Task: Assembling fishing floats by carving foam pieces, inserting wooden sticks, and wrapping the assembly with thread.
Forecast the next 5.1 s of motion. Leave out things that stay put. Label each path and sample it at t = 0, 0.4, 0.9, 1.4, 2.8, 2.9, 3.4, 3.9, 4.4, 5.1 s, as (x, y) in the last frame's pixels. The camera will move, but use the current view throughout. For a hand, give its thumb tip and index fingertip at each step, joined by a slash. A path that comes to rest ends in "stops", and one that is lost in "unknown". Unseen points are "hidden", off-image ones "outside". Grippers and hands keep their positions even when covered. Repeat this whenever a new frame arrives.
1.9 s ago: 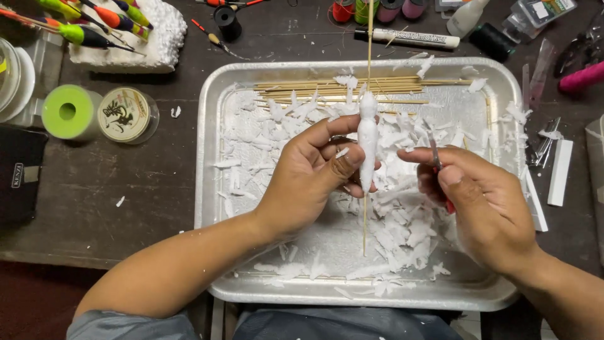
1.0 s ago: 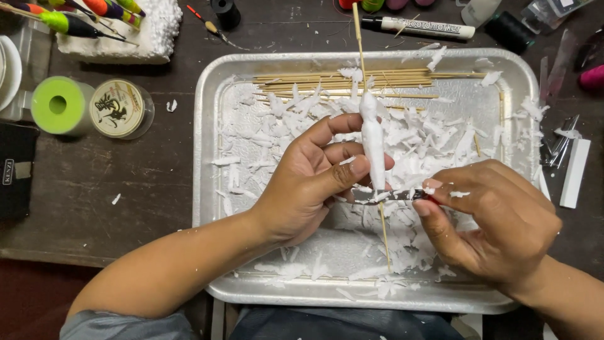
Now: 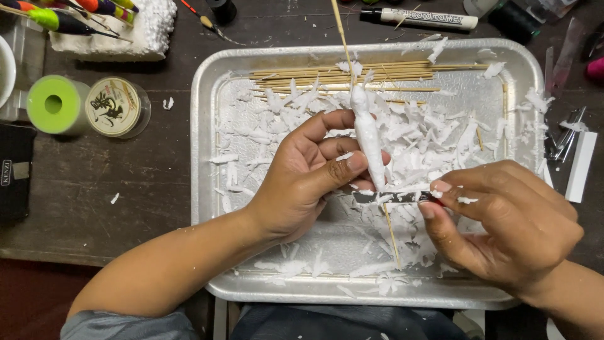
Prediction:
white foam float body on a wooden stick: (368, 138) (369, 142) (370, 143) (371, 142) (374, 146) (374, 147) (382, 158) (384, 163) (386, 167) (392, 176)
left hand: (363, 161)/(364, 124) (366, 167)/(363, 127) (365, 168)/(361, 130) (367, 171)/(363, 133) (369, 174)/(364, 133) (369, 174)/(365, 135) (375, 185)/(372, 145) (375, 186)/(375, 148) (374, 193)/(377, 153) (382, 207)/(383, 162)

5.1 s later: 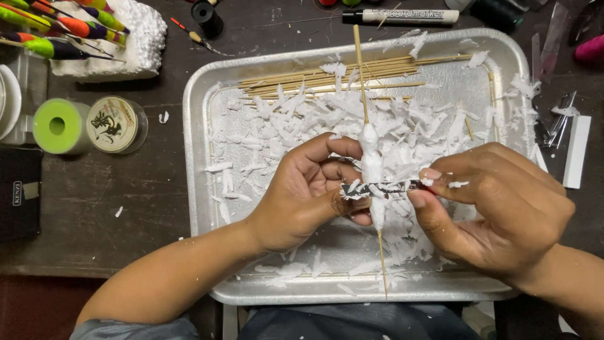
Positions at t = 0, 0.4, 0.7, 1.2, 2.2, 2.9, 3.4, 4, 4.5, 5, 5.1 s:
white foam float body on a wooden stick: (373, 173) (375, 174) (374, 176) (378, 184) (342, 147) (361, 184) (351, 165) (352, 156) (351, 155) (358, 147) (360, 144)
red-handled utility knife: (424, 185) (425, 185) (427, 183) (445, 172) (456, 180) (440, 181) (448, 171) (447, 188) (440, 194) (445, 190) (449, 188)
left hand: (364, 203)/(364, 159) (366, 206)/(363, 162) (369, 206)/(365, 164) (367, 207)/(368, 164) (347, 168)/(356, 132) (376, 212)/(357, 179) (360, 184)/(363, 155) (354, 172)/(354, 131) (362, 182)/(365, 133) (357, 177)/(355, 158) (338, 158)/(347, 157)
right hand: (415, 189)/(443, 197) (419, 189)/(448, 200) (420, 187)/(450, 196) (434, 175)/(461, 183) (412, 183)/(410, 193) (382, 209)/(384, 180) (411, 176)/(393, 178) (394, 199)/(396, 201) (388, 205)/(391, 210) (394, 203)/(397, 197) (396, 202)/(400, 196)

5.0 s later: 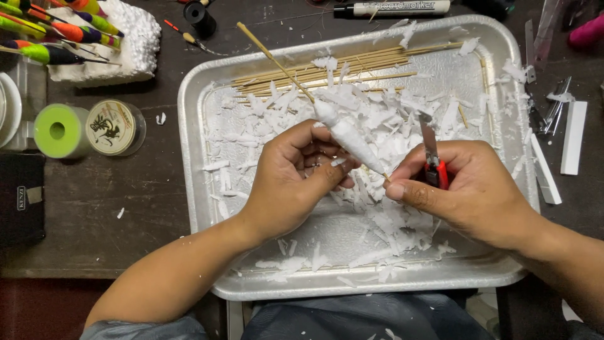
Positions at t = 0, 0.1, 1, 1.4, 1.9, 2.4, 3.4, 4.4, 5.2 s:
white foam float body on a wooden stick: (349, 136) (352, 133) (345, 140) (342, 141) (341, 136) (346, 136) (361, 116) (344, 133) (319, 118)
red-handled utility knife: (437, 175) (441, 172) (429, 179) (428, 181) (434, 180) (430, 185) (432, 177) (429, 181) (453, 155)
left hand: (348, 165)/(345, 146) (330, 147)/(338, 146) (347, 160)/(341, 144) (348, 162)/(340, 138) (360, 176)/(366, 136) (363, 182)/(375, 149) (284, 113)/(338, 165) (338, 153)/(346, 122) (317, 128)/(331, 103)
right hand: (388, 191)/(391, 185) (390, 189)/(394, 183) (386, 197)/(384, 194) (385, 195)/(383, 194) (384, 195)/(389, 190) (385, 200)/(386, 199) (394, 188)/(391, 192) (384, 194)/(392, 191) (441, 146)/(443, 140)

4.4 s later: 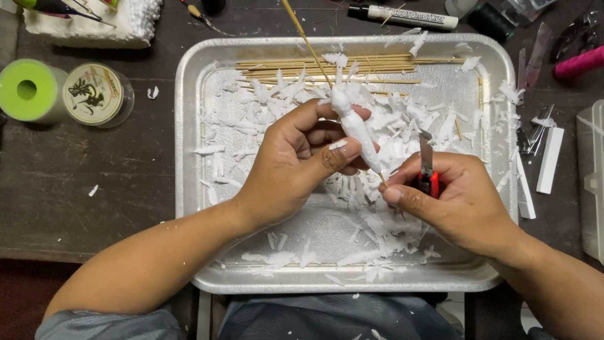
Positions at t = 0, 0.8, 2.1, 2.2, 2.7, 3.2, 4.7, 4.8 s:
white foam float body on a wooden stick: (356, 128) (336, 109) (339, 115) (339, 114) (329, 107) (306, 93) (422, 41) (439, 73)
red-handled utility knife: (429, 185) (455, 162) (445, 146) (450, 145) (486, 129) (513, 98) (461, 152) (473, 154)
left hand: (355, 146)/(363, 116) (335, 118)/(348, 96) (339, 122)/(348, 108) (339, 122)/(347, 109) (329, 115)/(340, 93) (303, 101)/(314, 81) (303, 98)/(326, 101) (335, 124)/(339, 90)
right hand: (384, 194)/(391, 192) (446, 152)/(447, 147) (424, 150)/(447, 143) (430, 147)/(456, 136) (458, 129)/(479, 116) (498, 97)/(523, 80) (418, 152)/(412, 150) (421, 146)/(421, 144)

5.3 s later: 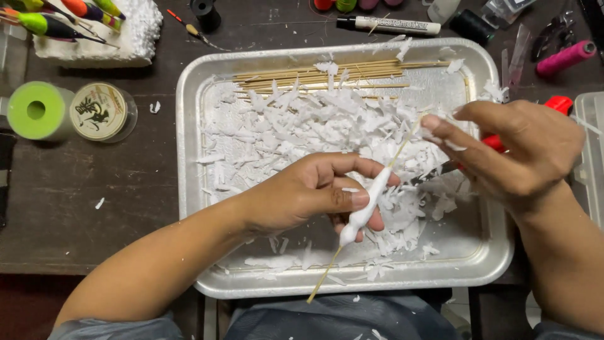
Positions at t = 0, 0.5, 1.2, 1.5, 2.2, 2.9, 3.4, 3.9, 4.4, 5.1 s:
white foam float body on a wooden stick: (366, 205) (359, 167) (362, 166) (362, 173) (365, 183) (367, 188) (368, 188) (365, 187) (363, 189) (365, 193)
red-handled utility knife: (486, 147) (480, 133) (417, 167) (414, 173) (421, 167) (425, 169) (438, 155) (414, 181) (421, 174) (424, 173)
left hand: (366, 199)/(397, 181) (360, 178)/(365, 148) (362, 201)/(361, 148) (366, 211)/(359, 156) (367, 219)/(364, 162) (370, 223)/(368, 171) (369, 224)/(355, 172) (371, 222)/(364, 167) (372, 225)/(362, 171) (375, 230)/(363, 175)
right hand: (429, 128)/(426, 124) (475, 131)/(478, 119) (404, 173)/(412, 163) (399, 181)/(414, 178) (407, 174)/(434, 179) (413, 175)/(435, 179) (425, 160)/(450, 173) (398, 190)/(429, 194) (406, 182)/(436, 188) (408, 181)/(438, 190)

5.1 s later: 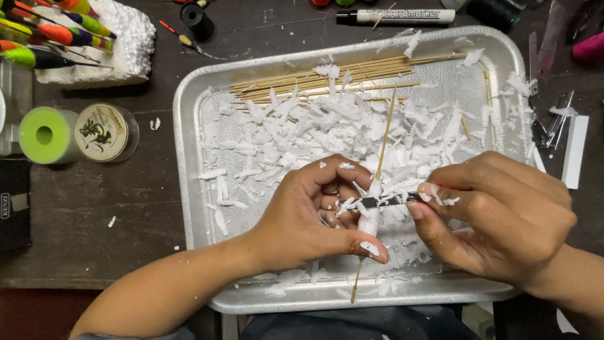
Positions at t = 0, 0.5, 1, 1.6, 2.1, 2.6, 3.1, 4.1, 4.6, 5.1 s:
red-handled utility knife: (433, 195) (441, 189) (446, 186) (436, 198) (434, 197) (434, 196) (440, 192) (451, 175) (435, 199) (432, 201)
left hand: (380, 258)/(367, 194) (382, 261)/(368, 198) (380, 263)/(369, 193) (380, 252)/(370, 190) (377, 248)/(368, 186) (378, 250)/(369, 190) (378, 251)/(373, 192) (378, 248)/(367, 193) (376, 239)/(372, 186) (376, 243)/(372, 186)
right hand: (414, 206)/(450, 213) (424, 198)/(459, 206) (428, 194)/(464, 205) (418, 208)/(454, 216) (417, 209)/(453, 214) (415, 208)/(452, 211) (422, 202)/(458, 210) (438, 183)/(473, 192) (417, 209)/(448, 218) (415, 211)/(453, 217)

